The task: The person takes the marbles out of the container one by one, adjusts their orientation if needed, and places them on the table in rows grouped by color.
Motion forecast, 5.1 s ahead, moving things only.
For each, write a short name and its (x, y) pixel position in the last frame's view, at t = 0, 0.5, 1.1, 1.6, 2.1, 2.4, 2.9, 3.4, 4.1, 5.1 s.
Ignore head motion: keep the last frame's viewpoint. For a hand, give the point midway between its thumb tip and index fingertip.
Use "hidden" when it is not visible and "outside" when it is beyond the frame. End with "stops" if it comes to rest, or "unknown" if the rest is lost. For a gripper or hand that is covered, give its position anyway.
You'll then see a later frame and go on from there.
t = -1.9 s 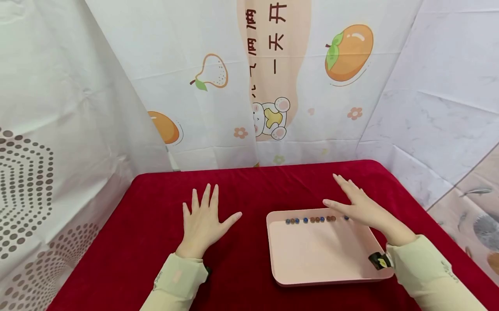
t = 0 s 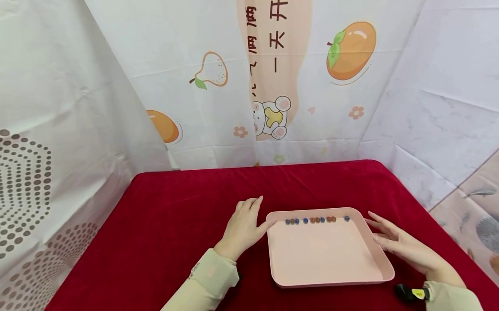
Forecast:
left hand: (266, 209) (279, 214) (290, 225) (292, 226) (290, 226) (288, 227) (288, 227) (288, 228) (291, 223) (282, 223)
right hand: (373, 228) (370, 235) (368, 240) (371, 242) (370, 241) (372, 244) stops

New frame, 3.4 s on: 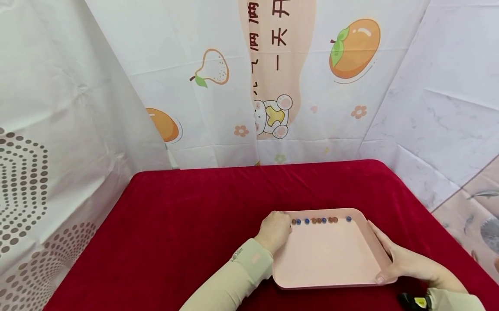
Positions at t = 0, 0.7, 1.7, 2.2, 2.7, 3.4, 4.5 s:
blue glass marble: hidden (289, 218) (281, 221) (275, 221) (268, 220) (261, 220) (257, 228)
left hand: (289, 229) (293, 224) (283, 224) (276, 224) (269, 223) (261, 223) (258, 232)

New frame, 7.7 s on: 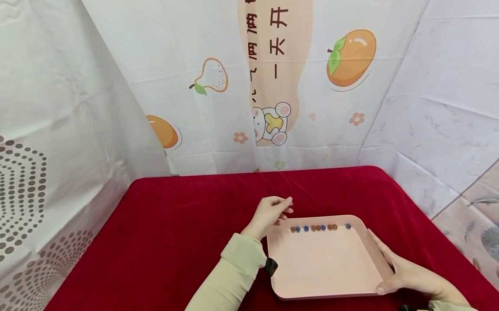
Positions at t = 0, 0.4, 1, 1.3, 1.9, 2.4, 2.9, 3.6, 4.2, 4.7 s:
left hand: (291, 203) (295, 210) (298, 217) (298, 220) (298, 225) (297, 229) (295, 233) (292, 236) (295, 237) (301, 228)

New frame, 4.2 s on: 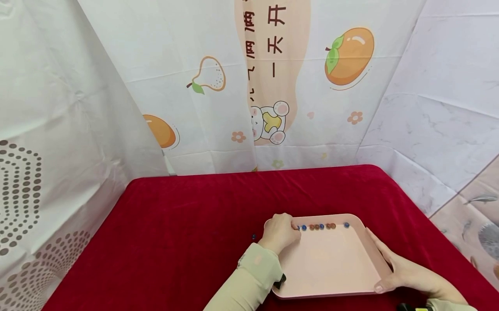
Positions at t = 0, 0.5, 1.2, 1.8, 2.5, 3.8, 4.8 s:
amber glass marble: hidden (297, 222) (300, 213) (291, 205) (277, 214) (258, 229) (254, 244)
left hand: (294, 237) (300, 227) (304, 218) (294, 210) (280, 218) (260, 236) (255, 249)

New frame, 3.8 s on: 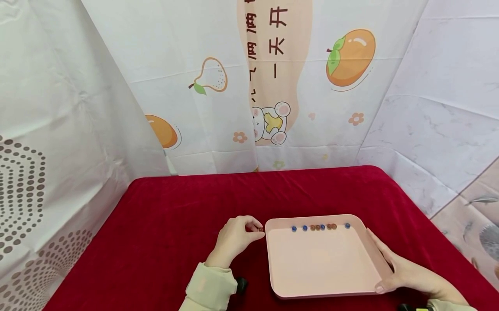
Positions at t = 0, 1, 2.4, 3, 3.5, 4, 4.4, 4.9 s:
amber glass marble: (260, 229) (255, 243) (254, 246) (254, 246) (254, 246) (254, 246) hidden hidden
left hand: (262, 236) (256, 249) (250, 240) (253, 227) (266, 218) (281, 212) (287, 212) (291, 216)

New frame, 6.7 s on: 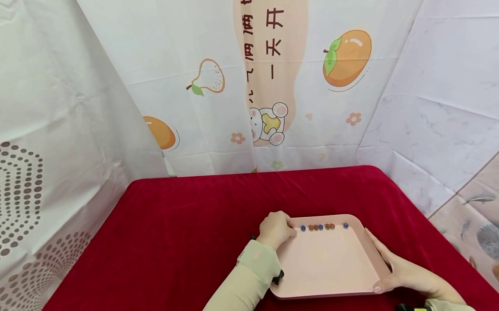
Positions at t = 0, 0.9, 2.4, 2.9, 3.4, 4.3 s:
blue glass marble: hidden hidden hidden hidden (276, 205) (254, 218)
left hand: (294, 233) (292, 235) (292, 217) (287, 209) (279, 208) (255, 220)

